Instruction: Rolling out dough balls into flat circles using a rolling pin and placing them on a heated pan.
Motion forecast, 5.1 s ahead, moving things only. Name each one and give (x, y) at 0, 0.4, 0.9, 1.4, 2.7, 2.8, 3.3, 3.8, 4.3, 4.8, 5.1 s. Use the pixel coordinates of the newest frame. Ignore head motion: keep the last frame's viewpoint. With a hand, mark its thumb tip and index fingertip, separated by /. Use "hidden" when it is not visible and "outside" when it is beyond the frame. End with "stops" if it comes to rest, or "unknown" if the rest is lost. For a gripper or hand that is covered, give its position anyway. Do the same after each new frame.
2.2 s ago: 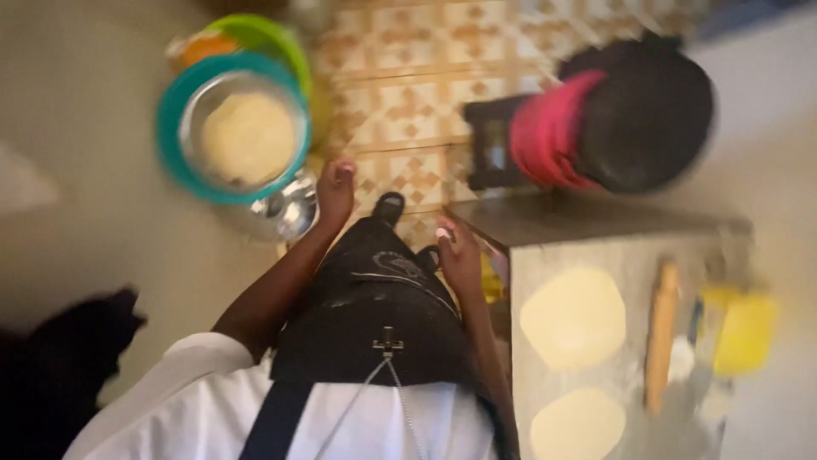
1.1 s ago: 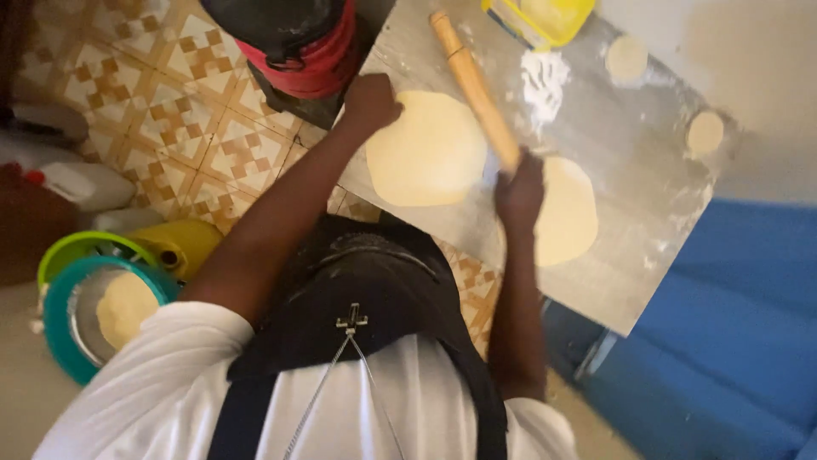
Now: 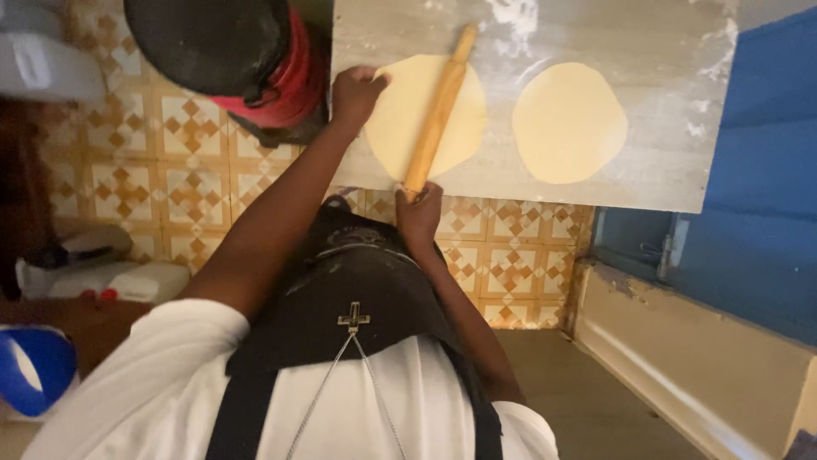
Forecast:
wooden rolling pin: (438, 115) (445, 122) (463, 115) (215, 84) (361, 75) (372, 87) (374, 93) (402, 107) (607, 129) (684, 151) (682, 113)
flat dough circle: (425, 118) (435, 119) (464, 119) (235, 75) outside outside (194, 1) (210, 11) stops
flat dough circle: (569, 123) (569, 123) (569, 123) (569, 123) (569, 123) (569, 123) (569, 123) (569, 123) (569, 123) (571, 123) (599, 122)
left hand: (388, 77)/(361, 88) (408, 81)/(412, 77) (355, 184)/(358, 160) (190, 225)/(200, 223) outside outside outside outside (500, 111)/(504, 96) (566, 90)/(557, 83) (616, 76)/(604, 74)
right hand: (399, 187)/(420, 186) (404, 195)/(425, 198) (424, 203)/(441, 198) (290, 177)/(287, 177) (367, 171)/(383, 162) (376, 178)/(389, 173) (377, 175)/(391, 173) (420, 186)/(428, 177) (542, 207)/(559, 208) (636, 225)/(647, 223) (662, 186)/(670, 191)

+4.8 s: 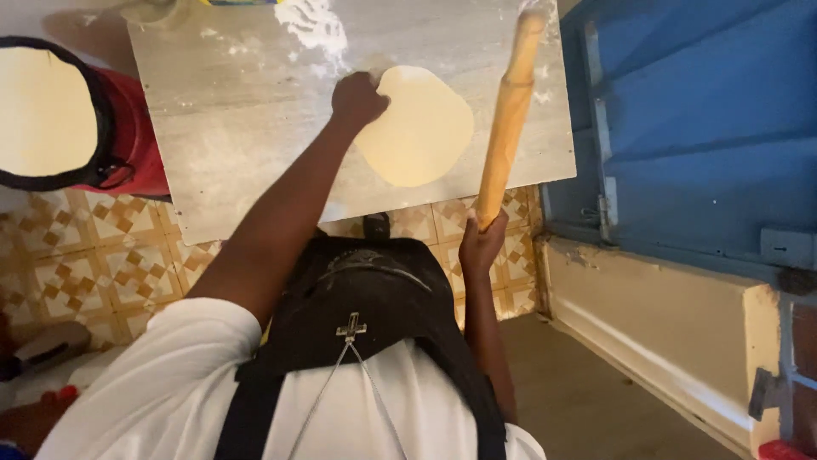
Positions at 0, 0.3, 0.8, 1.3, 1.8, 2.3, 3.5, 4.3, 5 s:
wooden rolling pin: (507, 130) (501, 92) (484, 76) (484, 76) (484, 76) (484, 76) (433, 102) (416, 96) (333, 124)
flat dough circle: (414, 126) (415, 125) (441, 116) (452, 118) (382, 113) (376, 88) (374, 132) stops
left hand: (382, 100)/(376, 95) (394, 81)/(387, 82) (456, 103)/(449, 97) (455, 103)/(465, 86) (397, 86)/(402, 73) (340, 121)/(355, 96) (321, 113)/(310, 113) (322, 102)/(315, 96) (280, 155)/(242, 155)
right hand: (475, 217)/(488, 211) (495, 170)/(507, 173) (472, 118)/(451, 79) (477, 150)/(473, 137) (400, 109)/(399, 96) (407, 123)/(397, 109) (469, 141)/(470, 112) (470, 107)/(461, 82) (315, 67)/(300, 10)

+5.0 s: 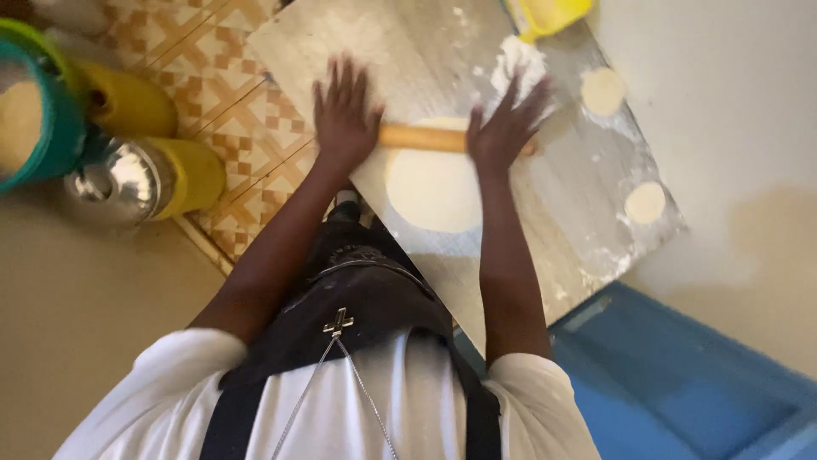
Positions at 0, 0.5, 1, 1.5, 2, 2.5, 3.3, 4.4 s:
wooden rolling pin: (434, 139) (434, 191) (433, 128) (433, 128) (432, 195) (421, 244) (430, 234) (454, 184)
left hand: (383, 105)/(365, 68) (378, 216)/(368, 174) (379, 81)/(367, 37) (383, 85)/(357, 48) (377, 209)/(370, 170) (382, 256)/(375, 217) (389, 231)/(398, 197) (438, 138)/(461, 129)
right hand: (477, 101)/(521, 70) (473, 214)/(497, 184) (506, 99)/(546, 80) (505, 95)/(545, 78) (488, 227)/(500, 198) (459, 267)/(474, 234) (456, 273)/(475, 257) (431, 237)/(466, 251)

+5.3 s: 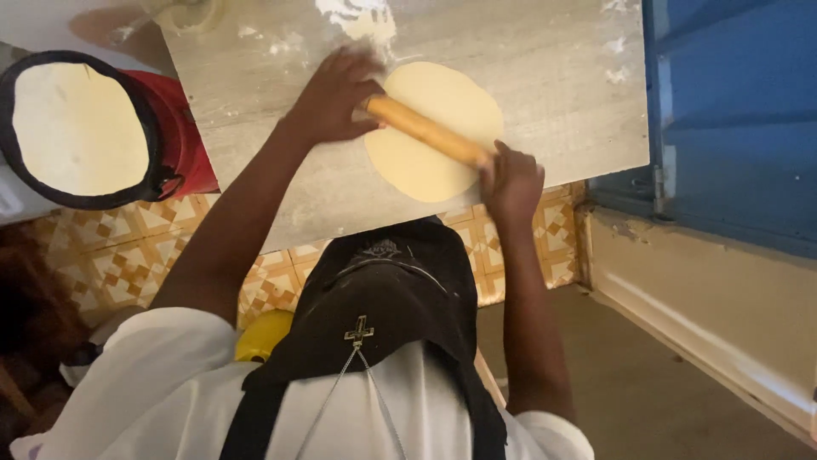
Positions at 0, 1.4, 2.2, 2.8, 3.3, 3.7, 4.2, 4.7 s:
wooden rolling pin: (428, 133) (346, 122) (366, 160) (424, 178) (443, 179) (461, 174) (468, 196) (485, 121)
left hand: (381, 129)/(382, 96) (259, 135)/(221, 128) (335, 198)/(293, 192) (411, 220)/(370, 208) (419, 208)/(375, 198) (426, 215)/(408, 194) (441, 226)/(422, 187) (403, 107)/(370, 98)
right hand: (482, 170)/(496, 144) (354, 25)/outside (391, 108)/(367, 69) (463, 134)/(433, 103) (468, 124)/(446, 88) (522, 156)/(517, 129) (514, 199)/(520, 169) (461, 214)/(481, 198)

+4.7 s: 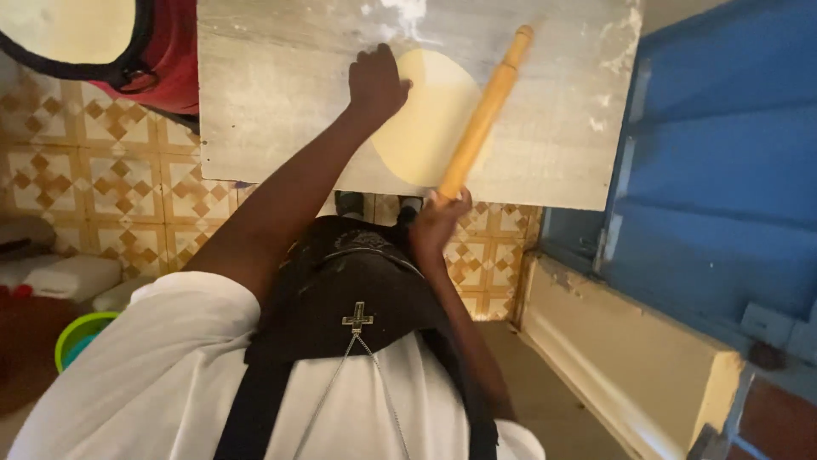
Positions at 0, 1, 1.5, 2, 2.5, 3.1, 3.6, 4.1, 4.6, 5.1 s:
wooden rolling pin: (483, 118) (457, 130) (355, 88) (249, 91) (384, 92) (464, 120) (400, 181) (365, 217) (345, 199) (352, 190)
flat dough circle: (426, 118) (458, 143) (349, 95) (279, 90) (289, 90) stops
left hand: (411, 83)/(383, 64) (485, 275)/(489, 238) (247, 152)/(249, 145) (210, 159)/(215, 150) (237, 133)/(218, 121) (462, 136)/(465, 104) (397, 196)/(389, 175) (367, 231)/(351, 218) (344, 212)/(330, 197) (355, 203)/(339, 192)
right hand: (435, 197)/(458, 189) (398, 213)/(413, 211) (369, 191)/(370, 179) (333, 172)/(323, 148) (445, 167)/(449, 154) (534, 132)/(531, 116) outside outside/(421, 5) (532, 51)/(539, 33) (551, 33)/(575, 19)

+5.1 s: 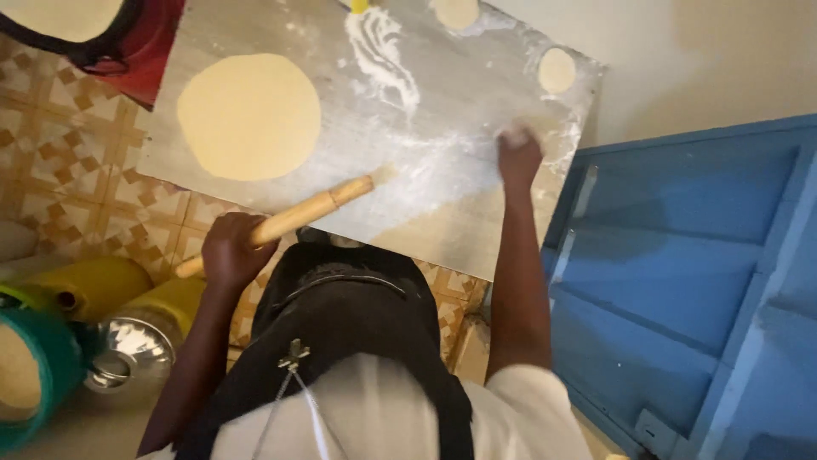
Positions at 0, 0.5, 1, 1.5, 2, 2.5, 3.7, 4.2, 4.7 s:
wooden rolling pin: (281, 224) (305, 232) (314, 224) (314, 216) (316, 212) (327, 216) (435, 189) (426, 184) (427, 150)
small dough ball: (555, 70) (548, 74) (461, 129) (426, 175) (418, 186) (435, 187) (438, 177) stops
left hand: (281, 237)/(267, 223) (308, 244)/(289, 234) (316, 239)/(295, 229) (320, 229)/(299, 217) (318, 229)/(297, 217) (330, 232)/(310, 216) (392, 198)/(387, 162) (381, 197)/(376, 153) (376, 113)/(366, 80)
right hand: (501, 134)/(523, 128) (541, 77)/(570, 73) (466, 143)/(477, 121) (409, 195)/(411, 162) (417, 185)/(427, 163) (417, 213)/(423, 174) (483, 194)/(501, 164) (476, 185)/(499, 152) (486, 105)/(505, 81)

